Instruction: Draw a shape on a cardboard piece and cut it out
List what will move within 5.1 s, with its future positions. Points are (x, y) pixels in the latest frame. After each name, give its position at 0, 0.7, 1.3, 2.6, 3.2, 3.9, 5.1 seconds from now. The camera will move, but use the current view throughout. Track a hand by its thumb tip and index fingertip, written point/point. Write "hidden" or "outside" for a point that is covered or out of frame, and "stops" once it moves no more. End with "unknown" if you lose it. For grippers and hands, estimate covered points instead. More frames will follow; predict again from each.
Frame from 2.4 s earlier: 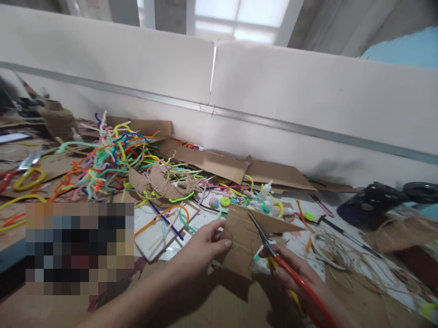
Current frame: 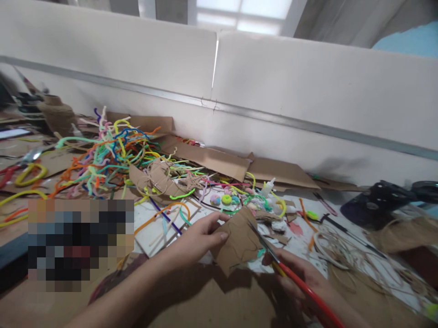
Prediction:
small cardboard piece with drawn outline: (237, 241) (238, 249) (239, 254) (216, 207) (219, 214) stops
scissors with red and yellow handles: (279, 265) (277, 265) (275, 262) (269, 241) (262, 254) stops
left hand: (234, 237)/(233, 227) (237, 244)/(238, 234) (234, 252)/(246, 243) (214, 212)/(213, 205) (221, 220)/(220, 211) stops
right hand: (274, 276)/(260, 266) (275, 283)/(259, 271) (267, 271)/(258, 264) (264, 248)/(253, 239) (259, 266)/(244, 254) (260, 264)/(247, 256) (257, 267)/(249, 257)

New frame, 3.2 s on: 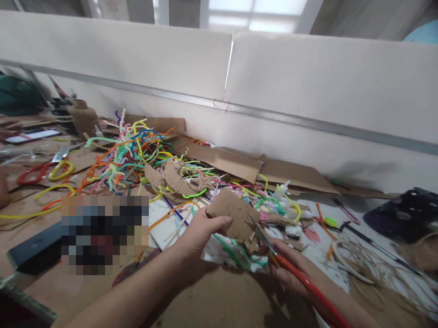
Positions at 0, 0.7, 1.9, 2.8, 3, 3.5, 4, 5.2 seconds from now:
small cardboard piece with drawn outline: (232, 214) (232, 214) (233, 215) (235, 218) (235, 218) (236, 220) (241, 224) (245, 230)
left hand: (234, 220)/(233, 211) (236, 220)/(235, 211) (237, 221)/(234, 213) (240, 226)/(238, 217) (241, 226)/(238, 218) (238, 226)/(237, 218) (245, 231)/(242, 223) (249, 236)/(248, 230)
right hand: (274, 268)/(258, 256) (275, 267)/(260, 258) (272, 269)/(262, 259) (274, 270)/(259, 258) (274, 270)/(261, 259) (274, 268)/(252, 252) (277, 271)/(259, 258) (285, 273)/(250, 241)

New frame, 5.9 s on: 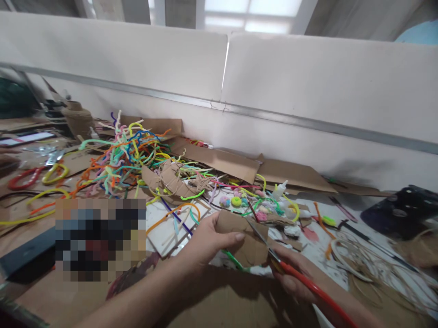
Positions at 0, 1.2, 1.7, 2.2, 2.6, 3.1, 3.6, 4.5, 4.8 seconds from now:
right hand: (282, 282)/(249, 256) (278, 276)/(245, 245) (280, 280)/(241, 242) (275, 276)/(240, 241) (274, 274)/(241, 237) (272, 272)/(242, 237) (274, 271)/(243, 236) (272, 271)/(244, 238) (273, 272)/(246, 241)

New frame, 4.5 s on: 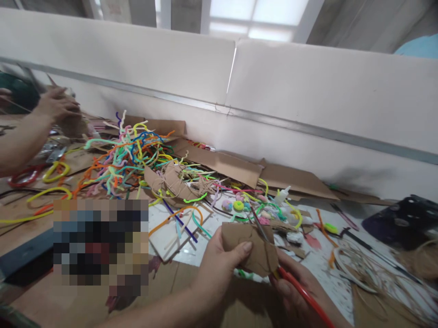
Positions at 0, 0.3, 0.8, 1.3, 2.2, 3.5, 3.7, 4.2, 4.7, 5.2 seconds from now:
small cardboard piece with drawn outline: (250, 248) (250, 247) (254, 258) (252, 250) (233, 222) (234, 221) (235, 221) (235, 221) (235, 222) (236, 225)
scissors with red and yellow handles: (279, 272) (280, 271) (302, 257) (286, 247) (270, 253) (275, 252) (277, 253) (278, 256) (279, 259) (281, 261)
left hand: (253, 244)/(244, 232) (254, 242)/(244, 228) (265, 260)/(256, 239) (253, 244)/(244, 226) (242, 227)/(238, 213) (248, 231)/(243, 216) (248, 230)/(242, 215) (244, 230)/(242, 217) (242, 232)/(243, 219) (241, 234)/(244, 221)
right hand: (279, 279)/(248, 244) (280, 281)/(251, 247) (298, 262)/(280, 246) (263, 250)/(267, 231) (262, 260)/(244, 235) (269, 261)/(260, 256) (272, 265)/(263, 260) (275, 267)/(261, 264) (277, 273)/(254, 260) (286, 281)/(264, 272)

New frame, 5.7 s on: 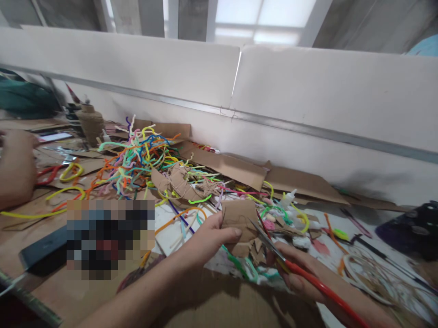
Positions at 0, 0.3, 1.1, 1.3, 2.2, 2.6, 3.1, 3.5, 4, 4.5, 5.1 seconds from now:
scissors with red and yellow handles: (285, 262) (285, 263) (286, 267) (285, 267) (280, 267) (281, 266) (278, 266) stops
left hand: (246, 235)/(250, 223) (246, 236)/(250, 222) (246, 243)/(251, 228) (244, 240)/(250, 226) (238, 241)/(243, 221) (237, 237)/(243, 215) (243, 246)/(247, 220) (246, 242)/(244, 217) (246, 238)/(241, 216) (245, 239)/(242, 214) (248, 238)/(244, 214)
right hand: (285, 278)/(270, 274) (285, 278)/(266, 270) (286, 288)/(271, 277) (283, 285)/(270, 279) (283, 290)/(266, 279) (279, 284)/(267, 277) (273, 290)/(262, 274) (275, 288)/(266, 277) (272, 285)/(270, 276) (273, 283)/(267, 278) (273, 277)/(258, 272)

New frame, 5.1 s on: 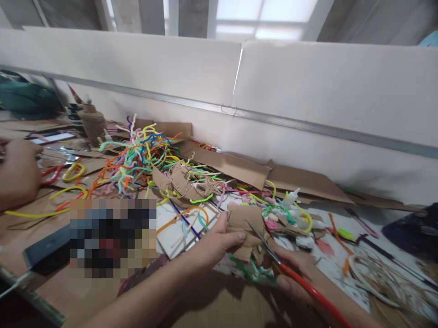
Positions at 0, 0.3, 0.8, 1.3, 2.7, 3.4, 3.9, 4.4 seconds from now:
small cardboard piece with drawn outline: (245, 229) (245, 231) (245, 228) (244, 227) (242, 227) (241, 227) (247, 234) (250, 238)
left hand: (250, 238)/(246, 213) (251, 240)/(248, 216) (252, 238)/(247, 213) (250, 235)/(246, 210) (250, 231)/(247, 215) (249, 231)/(247, 213) (257, 240)/(253, 219) (260, 248)/(259, 225)
right hand: (276, 279)/(260, 273) (277, 282)/(256, 269) (277, 281)/(264, 275) (273, 272)/(252, 266) (268, 273)/(242, 249) (260, 270)/(244, 253) (268, 272)/(248, 259) (269, 270)/(241, 245)

